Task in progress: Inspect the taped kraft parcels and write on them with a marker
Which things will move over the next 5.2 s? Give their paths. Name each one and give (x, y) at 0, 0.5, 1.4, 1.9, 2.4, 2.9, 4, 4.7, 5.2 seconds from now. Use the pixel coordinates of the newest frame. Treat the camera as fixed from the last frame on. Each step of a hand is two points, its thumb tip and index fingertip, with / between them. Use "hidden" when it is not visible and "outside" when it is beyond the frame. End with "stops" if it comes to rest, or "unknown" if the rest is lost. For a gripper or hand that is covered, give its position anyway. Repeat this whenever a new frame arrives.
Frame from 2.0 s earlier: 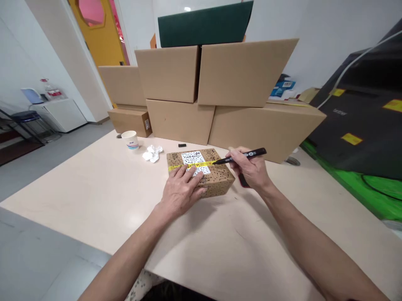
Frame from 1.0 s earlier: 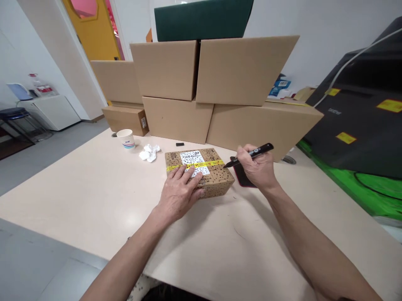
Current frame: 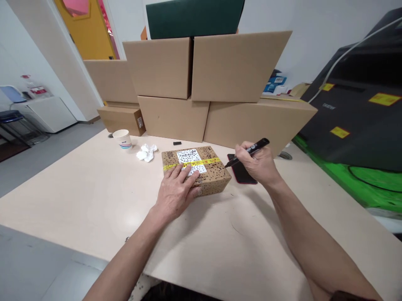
small speckled kraft parcel with yellow tape: (196, 169) (196, 170) (196, 172) (195, 173) (195, 176) (197, 184) (208, 225) stops
black marker pen: (247, 152) (238, 159) (235, 162) (236, 177) (227, 196) stops
black smartphone with red edge: (242, 171) (242, 171) (242, 171) (242, 171) (239, 168) hidden (278, 247) (255, 220) (266, 184)
left hand: (198, 186)/(198, 173) (198, 185)/(198, 172) (198, 185)/(197, 171) (198, 185)/(198, 171) (199, 185)/(198, 172) (199, 186)/(199, 173) (235, 208)/(225, 187) (231, 206)/(222, 186) (227, 202)/(220, 181)
right hand: (232, 147)/(247, 160) (223, 151)/(235, 167) (221, 150)/(227, 166) (229, 174)/(225, 173) (231, 171)/(243, 161) unknown

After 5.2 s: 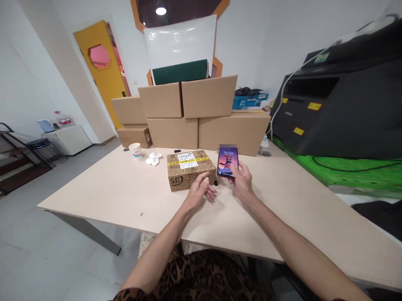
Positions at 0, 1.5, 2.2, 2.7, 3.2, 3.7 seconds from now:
small speckled kraft parcel with yellow tape: (190, 169) (190, 169) (191, 162) (189, 164) (184, 166) (178, 162)
black marker pen: (216, 182) (216, 182) (216, 182) (216, 182) (216, 182) (220, 168)
black smartphone with red edge: (228, 162) (231, 171) stops
left hand: (209, 179)/(209, 173) (186, 173)/(191, 170) (169, 165)/(173, 160) (171, 171)/(165, 159) (168, 168)/(165, 162) (162, 165)/(161, 160)
right hand: (229, 162)/(233, 161) (238, 175)/(239, 177) (216, 164)/(209, 162) (215, 166)/(207, 162) (211, 170)/(207, 167) (214, 176)/(213, 178)

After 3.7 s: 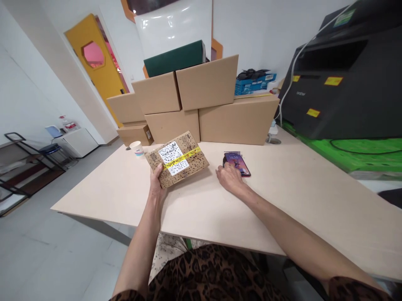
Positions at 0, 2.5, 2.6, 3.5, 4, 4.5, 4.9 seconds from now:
small speckled kraft parcel with yellow tape: (177, 160) (200, 165) (194, 167) (205, 161) (196, 172) (198, 168) (195, 174)
left hand: (162, 163)/(162, 158) (165, 166)/(179, 164) (179, 173)/(186, 168) (180, 172)/(184, 167) (167, 162)/(175, 160) (165, 162)/(175, 161) (156, 162)/(166, 158)
right hand: (218, 170)/(218, 172) (207, 174)/(206, 174) (211, 167)/(206, 168) (230, 148)/(217, 150) (223, 156)/(218, 157) (233, 151)/(212, 151) (222, 164)/(215, 150)

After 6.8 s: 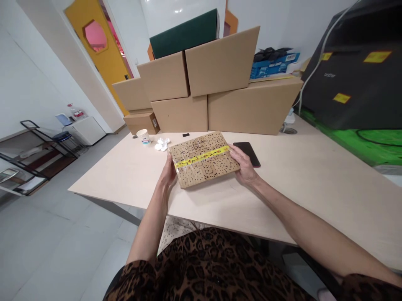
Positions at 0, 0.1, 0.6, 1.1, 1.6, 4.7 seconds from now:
small speckled kraft parcel with yellow tape: (203, 160) (204, 158) (203, 159) (201, 158) (203, 148) (195, 148)
left hand: (168, 148)/(183, 148) (166, 148)/(179, 146) (175, 151)/(182, 149) (170, 151)/(182, 152) (171, 149)/(177, 152) (195, 170)/(192, 161)
right hand: (229, 150)/(223, 145) (229, 149)/(224, 144) (226, 149)/(224, 143) (227, 148)/(225, 144) (233, 144)/(232, 148) (224, 143)/(210, 155)

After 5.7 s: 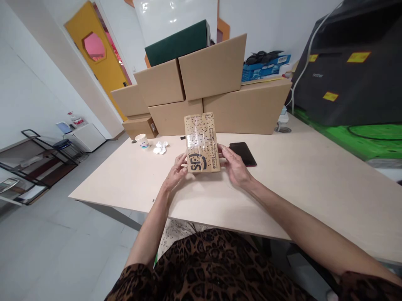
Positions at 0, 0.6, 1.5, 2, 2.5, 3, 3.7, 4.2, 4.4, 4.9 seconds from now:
small speckled kraft parcel with yellow tape: (202, 144) (198, 153) (191, 152) (197, 140) (192, 139) (200, 144) (203, 144) stops
black marker pen: hidden hidden (230, 153) (230, 153) (230, 153) (227, 159) (268, 120) (260, 123) (259, 124) (246, 127)
left hand: (187, 169)/(190, 156) (188, 166)/(187, 156) (191, 172)/(174, 146) (184, 158)/(178, 139) (203, 156)/(168, 133) (196, 166)/(175, 133) (197, 167)/(175, 134) (200, 168)/(176, 138) stops
right hand: (221, 148)/(211, 145) (221, 151)/(211, 147) (208, 166)/(206, 155) (213, 162)/(212, 148) (206, 169)/(202, 150) (230, 162)/(225, 165) (268, 112)/(268, 117) (238, 122)/(240, 130) (233, 124)/(236, 136) (225, 129)/(233, 140)

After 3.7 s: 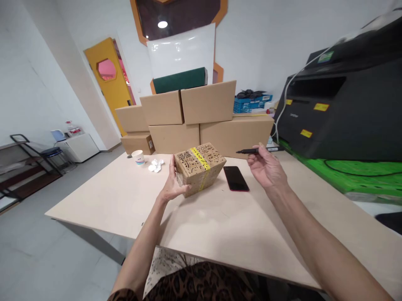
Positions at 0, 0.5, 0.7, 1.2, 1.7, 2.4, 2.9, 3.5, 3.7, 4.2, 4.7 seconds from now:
black marker pen: (258, 150) (250, 154) (249, 155) (238, 157) (246, 150) (248, 148) (248, 149) (241, 147) (237, 145) stops
right hand: (257, 144)/(258, 148) (231, 151)/(233, 157) (227, 152)/(229, 162) (220, 155)/(227, 166) (225, 150)/(230, 161) (228, 146)/(233, 158) (230, 147)/(235, 159) (221, 145)/(228, 157) (219, 144)/(225, 155) (215, 147)/(222, 159) (219, 144)/(226, 155)

